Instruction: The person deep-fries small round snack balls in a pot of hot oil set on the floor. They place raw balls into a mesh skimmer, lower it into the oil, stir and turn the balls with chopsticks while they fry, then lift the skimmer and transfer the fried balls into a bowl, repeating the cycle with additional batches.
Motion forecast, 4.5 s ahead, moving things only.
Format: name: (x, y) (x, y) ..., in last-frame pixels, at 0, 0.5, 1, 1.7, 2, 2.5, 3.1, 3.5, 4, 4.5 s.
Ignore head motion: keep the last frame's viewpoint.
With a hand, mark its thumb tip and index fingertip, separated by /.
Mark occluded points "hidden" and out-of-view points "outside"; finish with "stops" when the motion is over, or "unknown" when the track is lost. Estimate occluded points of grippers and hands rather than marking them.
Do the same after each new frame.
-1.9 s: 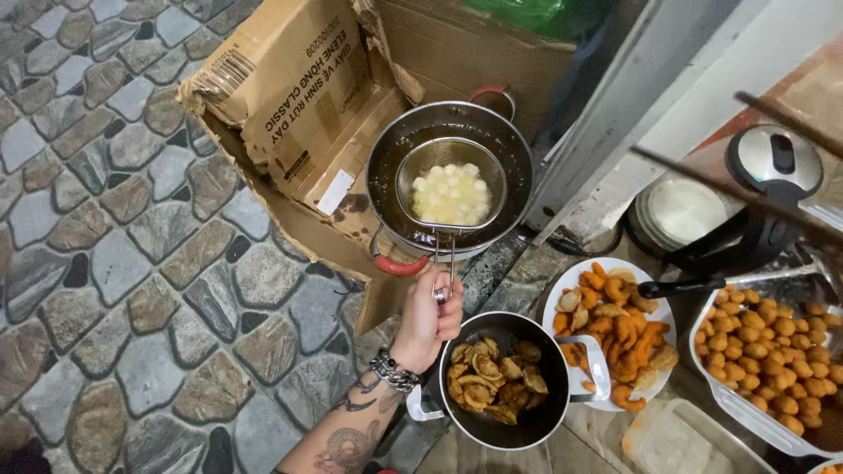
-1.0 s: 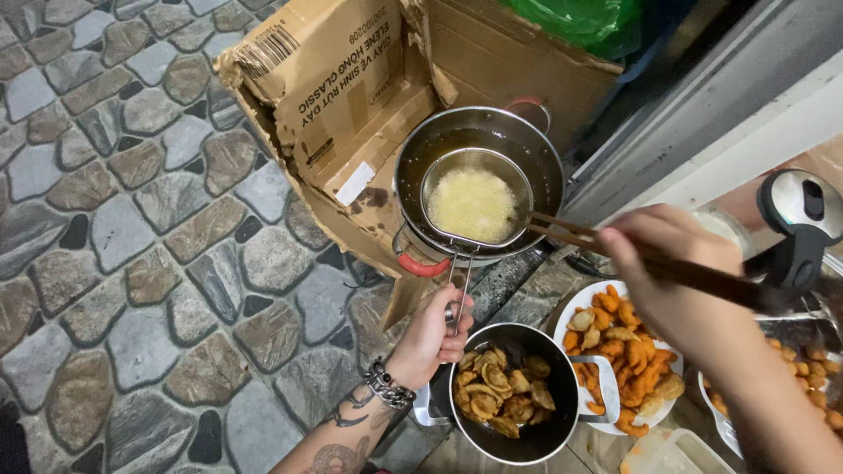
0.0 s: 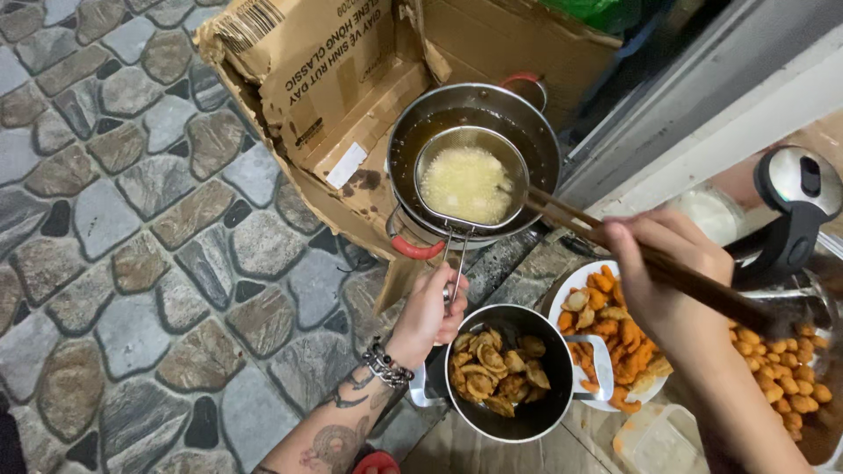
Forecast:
pair of long wooden chopsticks: (645, 258) (633, 253) (618, 205) (567, 231) (614, 230) (585, 242) (593, 246) (570, 257) (569, 235) (590, 244)
right hand: (603, 226)/(599, 228) (617, 223)/(604, 232) (592, 174)/(577, 194) (543, 219)/(532, 219) (580, 216)/(570, 215) (561, 232)/(557, 227) (559, 238)/(556, 228) (543, 254)/(537, 245) (532, 232)/(527, 224) (552, 237)/(549, 227)

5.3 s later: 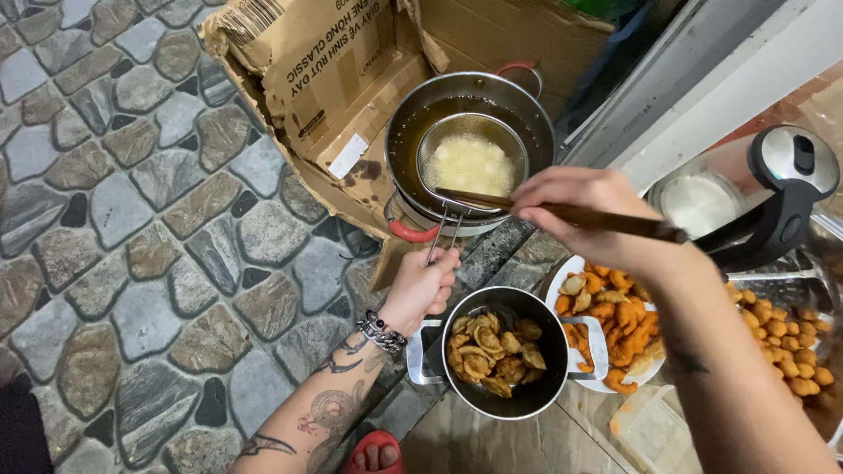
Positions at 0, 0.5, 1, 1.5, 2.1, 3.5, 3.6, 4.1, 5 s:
pair of long wooden chopsticks: (560, 213) (577, 212) (574, 206) (604, 193) (564, 258) (582, 203) (583, 203) (663, 174) (639, 181)
left hand: (455, 253)/(453, 269) (454, 251)/(452, 265) (456, 250)/(454, 267) (455, 252)/(452, 268) (453, 253)/(451, 270) (457, 254)/(454, 269) (456, 254)/(453, 270) (463, 255)/(464, 273) (470, 260)/(465, 276)
right hand: (525, 216)/(520, 205) (536, 213)/(531, 199) (536, 203)/(530, 195) (560, 189)/(557, 182) (514, 239)/(511, 224) (543, 209)/(540, 197) (541, 209)/(540, 198) (606, 155)/(615, 159) (590, 163)/(589, 170)

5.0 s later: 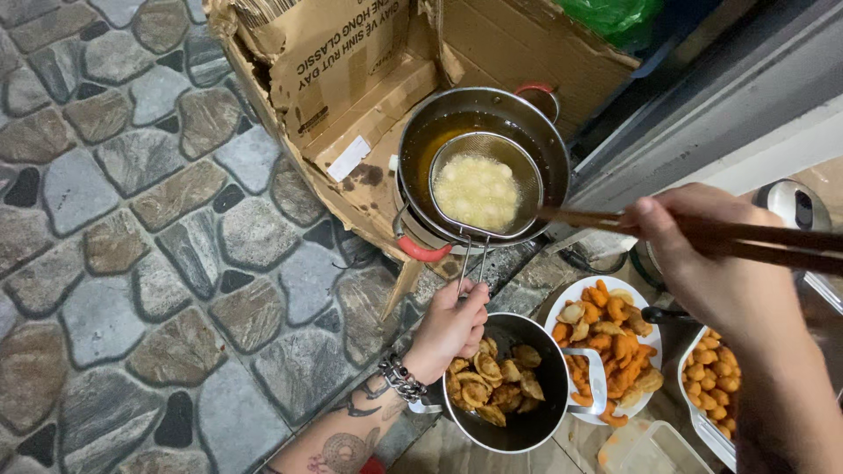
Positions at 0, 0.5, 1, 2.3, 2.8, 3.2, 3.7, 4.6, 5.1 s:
pair of long wooden chopsticks: (692, 233) (689, 231) (672, 214) (685, 242) (689, 247) (651, 267) (654, 260) (677, 270) (648, 296)
left hand: (485, 287)/(477, 303) (485, 284)/(480, 300) (489, 285)/(482, 299) (484, 283)/(475, 298) (482, 285)/(473, 300) (480, 282)/(473, 299) (481, 281)/(474, 299) (459, 269)/(473, 298) (460, 273)/(474, 301)
right hand: (641, 208)/(635, 214) (632, 201)/(627, 209) (653, 179)/(635, 196) (645, 212)/(632, 225) (646, 210)/(637, 224) (631, 230)/(615, 236) (630, 225)/(617, 234) (701, 249)/(671, 251) (607, 261)/(606, 253)

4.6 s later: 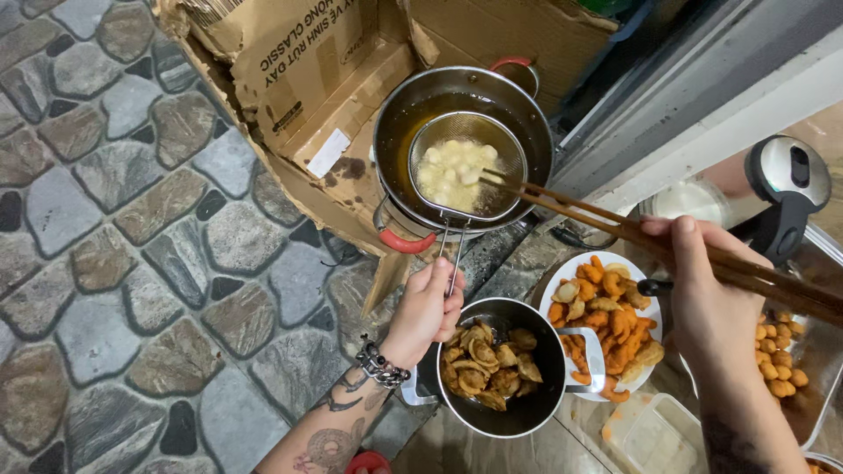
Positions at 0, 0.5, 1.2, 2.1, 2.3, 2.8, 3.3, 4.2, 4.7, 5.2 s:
pair of long wooden chopsticks: (661, 244) (627, 275) (606, 255) (633, 252) (656, 256) (603, 254) (659, 269) (649, 272) (656, 263) (658, 262)
right hand: (684, 219)/(654, 224) (583, 241)/(582, 233) (573, 227)/(571, 223) (593, 226)/(597, 221) (642, 228)/(626, 231) (577, 233)/(579, 225) (625, 222)/(615, 229) (624, 240)/(613, 241) (655, 231)/(631, 237) (678, 239)/(650, 244)

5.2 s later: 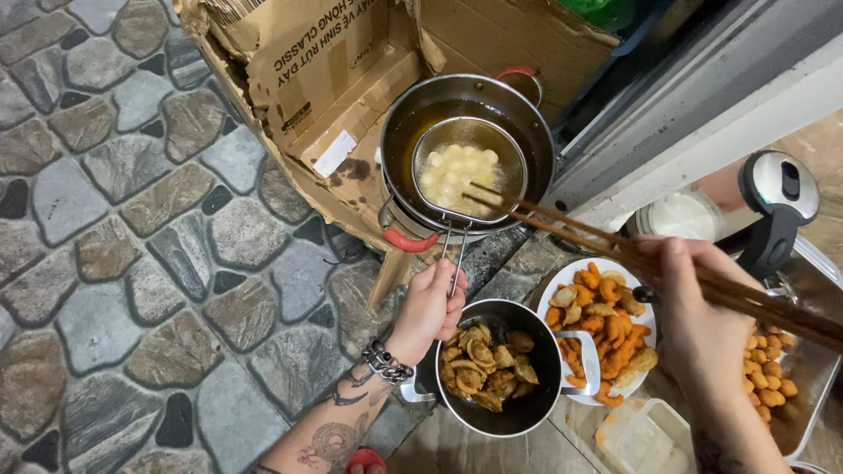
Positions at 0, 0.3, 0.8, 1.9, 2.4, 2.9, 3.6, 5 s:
metal mesh skimmer: (468, 182) (468, 183) (467, 183) (468, 184) (469, 184) (468, 184) (448, 176) (461, 172)
pair of long wooden chopsticks: (655, 263) (634, 268) (655, 248) (637, 269) (657, 273) (658, 239) (370, 266) (686, 229)
batch of pale round snack balls: (460, 179) (460, 179) (459, 180) (460, 181) (461, 181) (461, 180) (435, 178) (455, 170)
left hand: (445, 261)/(460, 287) (445, 262)/(460, 287) (444, 259)/(460, 287) (444, 260)/(460, 287) (443, 260)/(460, 287) (445, 260)/(460, 287) (445, 243)/(464, 272) (441, 247)/(458, 273)
right hand: (674, 241)/(648, 246) (627, 246)/(615, 247) (714, 236)/(680, 247) (641, 254)/(625, 253) (659, 251)/(649, 262) (736, 242)/(707, 246) (402, 240)/(384, 247) (808, 263)/(713, 242)

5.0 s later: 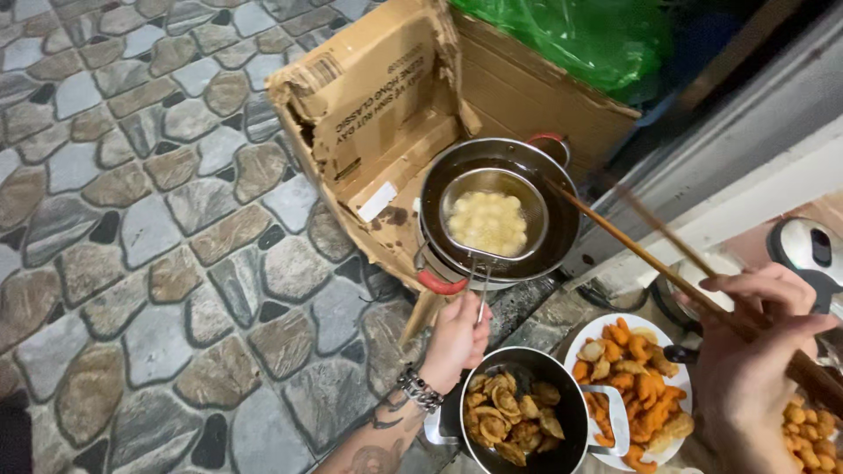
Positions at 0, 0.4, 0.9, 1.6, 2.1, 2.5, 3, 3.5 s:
metal mesh skimmer: (493, 225) (490, 230) (491, 229) (508, 235) (505, 236) stops
pair of long wooden chopsticks: (705, 290) (650, 309) (633, 314) (617, 302) (622, 313) (636, 320) (581, 297) (603, 296)
batch of pale round snack balls: (487, 222) (485, 227) (489, 226) (507, 231) (509, 233) (507, 236) (498, 236) (497, 237)
left hand: (472, 292)/(487, 317) (465, 304)/(480, 327) (468, 302)/(481, 327) (473, 304)/(481, 332) (464, 300)/(473, 330) (462, 304)/(470, 333) (462, 302)/(470, 330) (469, 297)/(478, 325)
right hand: (822, 328)/(732, 303) (656, 286)/(631, 302) (615, 292)/(604, 297) (599, 286)/(594, 283) (593, 305)/(593, 298) (602, 303)/(603, 299) (557, 296)/(557, 286) (578, 282)/(577, 279)

